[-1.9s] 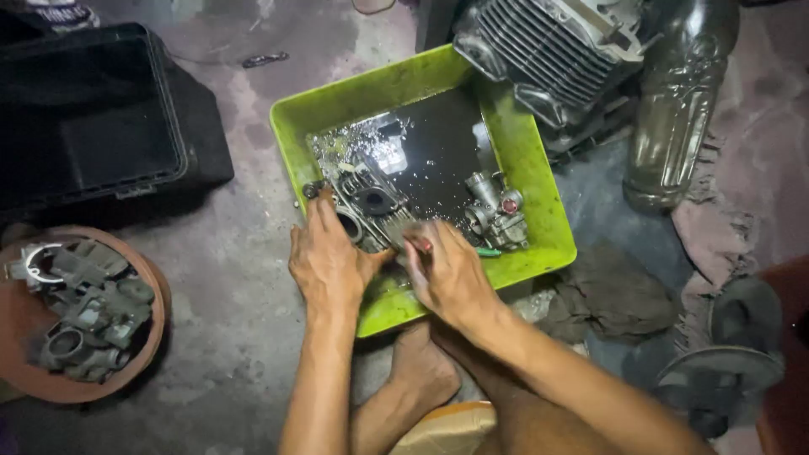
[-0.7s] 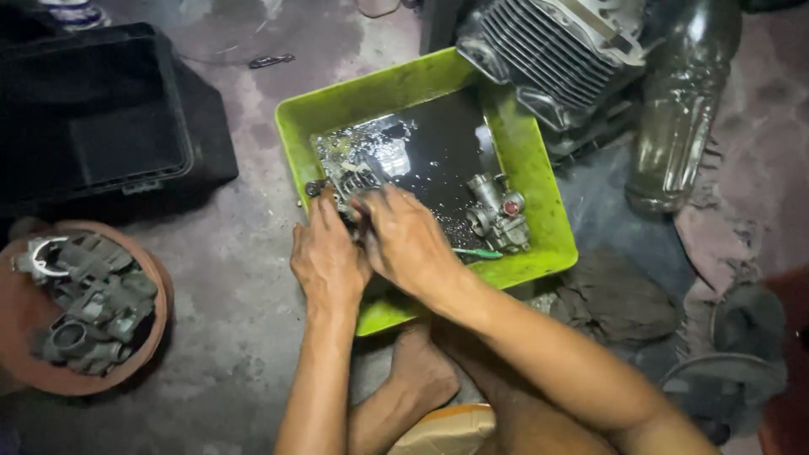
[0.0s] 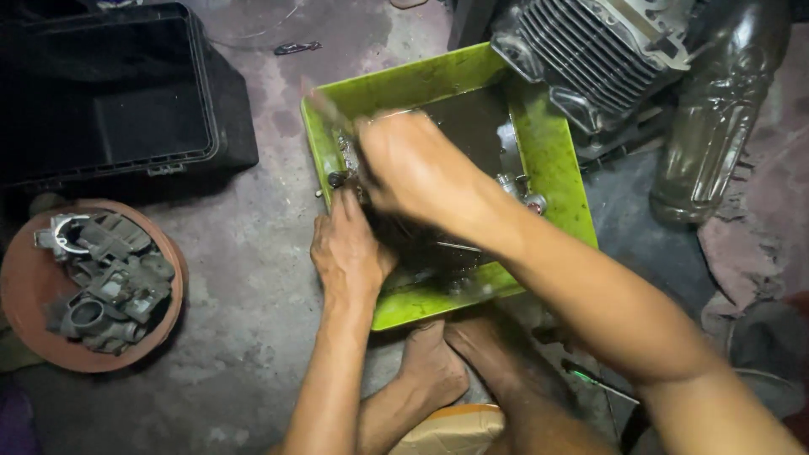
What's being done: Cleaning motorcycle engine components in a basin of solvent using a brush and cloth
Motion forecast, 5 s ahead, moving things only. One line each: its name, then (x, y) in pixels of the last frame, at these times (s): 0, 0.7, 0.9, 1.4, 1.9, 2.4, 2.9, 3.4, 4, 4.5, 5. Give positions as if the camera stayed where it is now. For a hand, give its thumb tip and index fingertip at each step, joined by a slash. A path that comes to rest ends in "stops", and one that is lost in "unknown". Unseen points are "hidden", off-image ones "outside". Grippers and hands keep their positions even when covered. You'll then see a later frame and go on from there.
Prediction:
finned metal cylinder head with dark port: (367, 202) (370, 210) (387, 209) (390, 204) (380, 192) (388, 204) stops
paintbrush with red-tipped handle: (344, 130) (325, 123) (349, 123) (464, 138) (369, 216) (433, 257) (442, 241) (443, 243) (462, 137) (454, 246) (434, 247)
left hand: (371, 237)/(354, 188) (383, 241)/(345, 189) (410, 248)/(347, 186) (407, 245)/(348, 182) (381, 224)/(341, 183) (404, 246)/(348, 187) stops
right hand: (384, 192)/(381, 161) (364, 165)/(365, 155) (366, 137)/(354, 122) (459, 161)/(461, 156) (408, 241)/(389, 213) (430, 264)/(422, 246) (422, 233)/(418, 227) (423, 240)/(426, 234) (471, 155)/(460, 147) (420, 231)/(416, 203) (425, 229)/(424, 226)

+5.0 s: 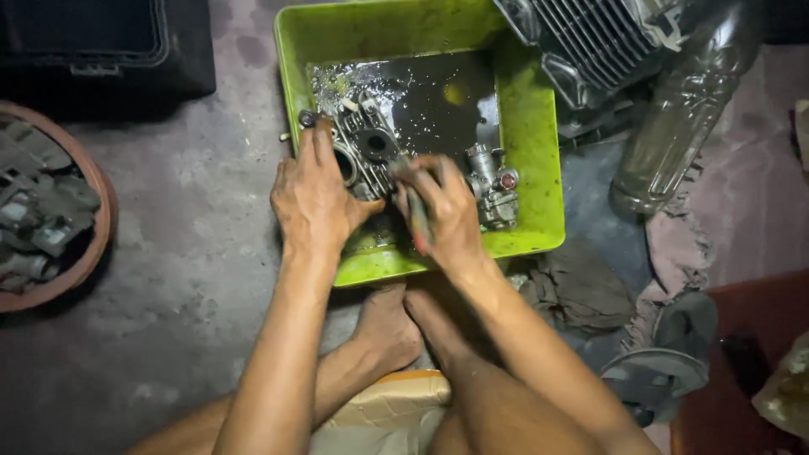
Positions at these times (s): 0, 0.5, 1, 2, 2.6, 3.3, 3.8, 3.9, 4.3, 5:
paintbrush with red-tipped handle: (412, 206) (445, 207) (474, 196) (462, 204) (457, 95) (432, 174) (421, 178) (427, 196) (419, 200) (418, 195)
right hand: (404, 186)/(403, 182) (424, 200)/(422, 199) (429, 191)/(431, 184) (421, 204)/(424, 202) (462, 119)/(470, 84) (406, 176)/(409, 181) (405, 173)/(410, 176) (410, 190)/(417, 198) (414, 213)/(412, 204) (384, 199)/(393, 200)

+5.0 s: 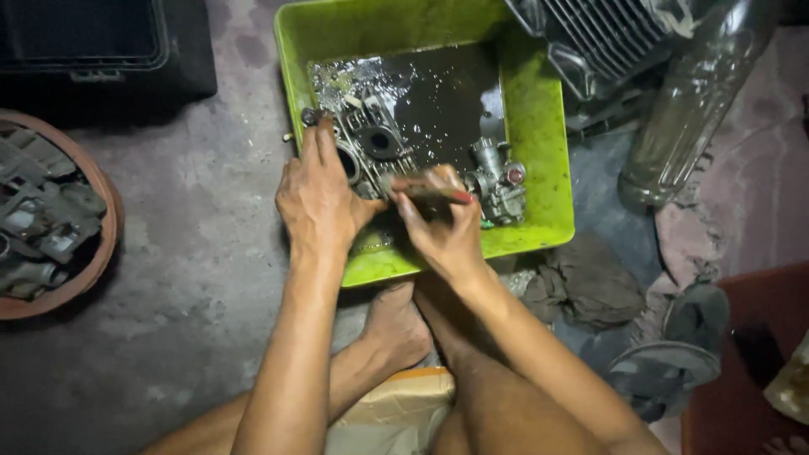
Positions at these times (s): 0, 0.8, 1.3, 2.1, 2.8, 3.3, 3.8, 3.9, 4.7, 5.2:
finned metal cylinder head with dark port: (369, 152) (370, 152) (386, 164) (382, 159) (388, 161) (387, 159) (385, 159) (384, 157) (382, 156) (379, 162)
paintbrush with red-tipped handle: (426, 191) (494, 127) (418, 94) stops
green-handled screwdriver: (484, 224) (484, 224) (439, 213) (435, 216) (443, 191) (468, 159) (441, 152) (439, 147) (426, 134) (414, 160)
left hand: (384, 202)/(328, 118) (382, 207)/(329, 119) (375, 208)/(355, 129) (373, 203)/(363, 123) (386, 206)/(354, 123) (392, 203)/(354, 117) (388, 204)/(356, 111) (388, 206)/(354, 112) (383, 214)/(349, 120) (380, 214)/(348, 128)
right hand: (392, 196)/(401, 197) (455, 146)/(481, 156) (456, 224)/(454, 226) (444, 231)/(445, 219) (439, 214)/(442, 202) (471, 182)/(459, 177) (456, 173)/(446, 164) (455, 170)/(442, 160) (431, 144)/(429, 140) (441, 177)/(433, 158)

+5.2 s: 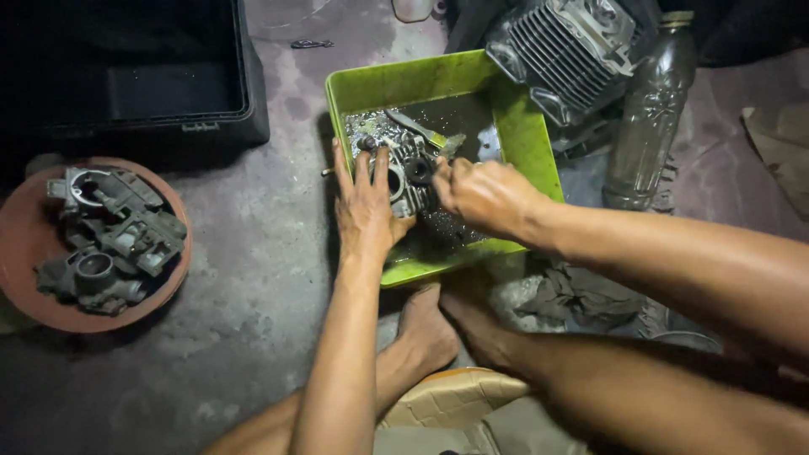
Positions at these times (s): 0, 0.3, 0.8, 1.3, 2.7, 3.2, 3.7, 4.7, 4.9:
green-handled screwdriver: (440, 167) (441, 154) (451, 171) (461, 196) (434, 192) (427, 182) (415, 175) (419, 182) (451, 207)
left hand: (411, 220)/(384, 152) (415, 220)/(381, 150) (414, 224)/(388, 154) (411, 225)/(380, 151) (409, 219)/(384, 145) (409, 217)/(386, 148) (400, 202)/(379, 151) (398, 205)/(380, 153) (410, 221)/(383, 148)
right hand: (459, 183)/(450, 170) (442, 163)/(441, 158) (452, 186)/(450, 170) (467, 214)/(457, 201) (443, 200)/(434, 198) (429, 186)/(422, 184) (422, 198)/(412, 183) (426, 205)/(415, 192) (461, 222)/(455, 221)

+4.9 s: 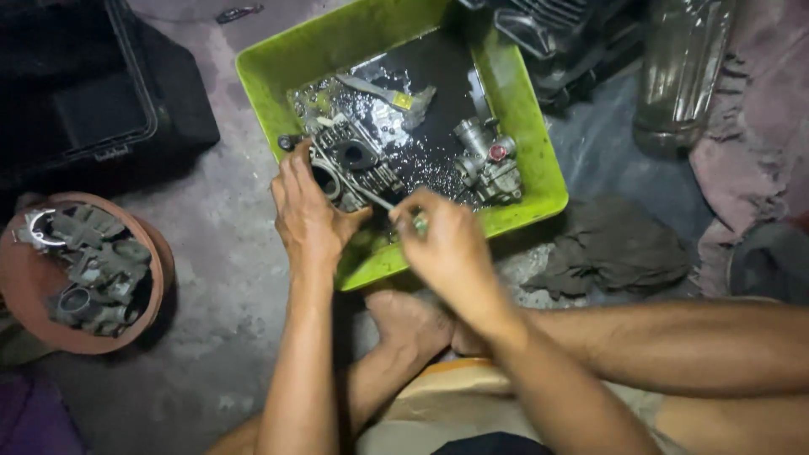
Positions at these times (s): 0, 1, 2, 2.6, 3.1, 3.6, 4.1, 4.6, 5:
finned metal cylinder head with dark port: (348, 168) (347, 171) (341, 174) (342, 173) (373, 209) (392, 201) (376, 208) (360, 200) (362, 204)
paintbrush with red-tipped handle: (388, 95) (393, 95) (348, 171) (330, 138) (482, 192) (489, 186) (488, 186) (405, 219) (413, 228)
left hand: (365, 216)/(307, 142) (368, 218)/(304, 142) (347, 217)/(306, 141) (362, 202)/(312, 143) (399, 226)/(320, 175) (410, 210)/(345, 172) (402, 254)/(328, 175) (384, 241)/(328, 169) (381, 241)/(325, 170)
right hand: (403, 223)/(395, 223) (416, 127)/(419, 86) (361, 179)/(340, 160) (341, 148)/(318, 128) (470, 187)/(475, 187) (485, 174)/(482, 169) (484, 181)/(483, 174) (392, 219)/(387, 217) (416, 237)/(406, 215)

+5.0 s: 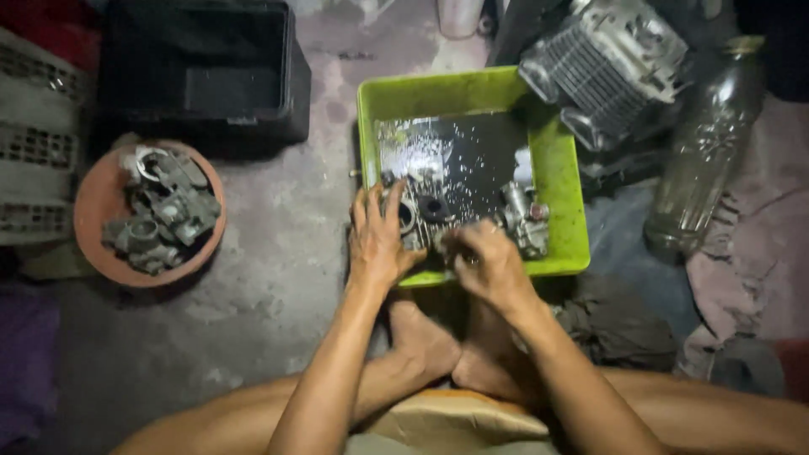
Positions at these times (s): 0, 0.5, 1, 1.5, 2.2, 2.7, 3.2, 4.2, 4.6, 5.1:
paintbrush with red-tipped handle: (455, 248) (456, 238) (496, 180) (490, 159) stops
dark gray rag: (616, 324) (616, 324) (616, 324) (616, 324) (480, 255) (498, 266) (464, 239) (466, 243) (473, 249) (475, 261)
left hand: (422, 253)/(400, 179) (421, 253)/(397, 180) (422, 247)/(394, 175) (422, 250)/(397, 173) (409, 237)/(395, 173) (412, 242)/(399, 175) (421, 249)/(395, 176) stops
right hand: (457, 255)/(457, 233) (438, 264)/(441, 243) (484, 224)/(492, 200) (640, 263)/(638, 260) (489, 254)/(498, 239) (434, 245)/(422, 212) (462, 183)/(463, 177) (425, 175)/(436, 161) (469, 170)/(470, 172) (434, 194)/(431, 189)

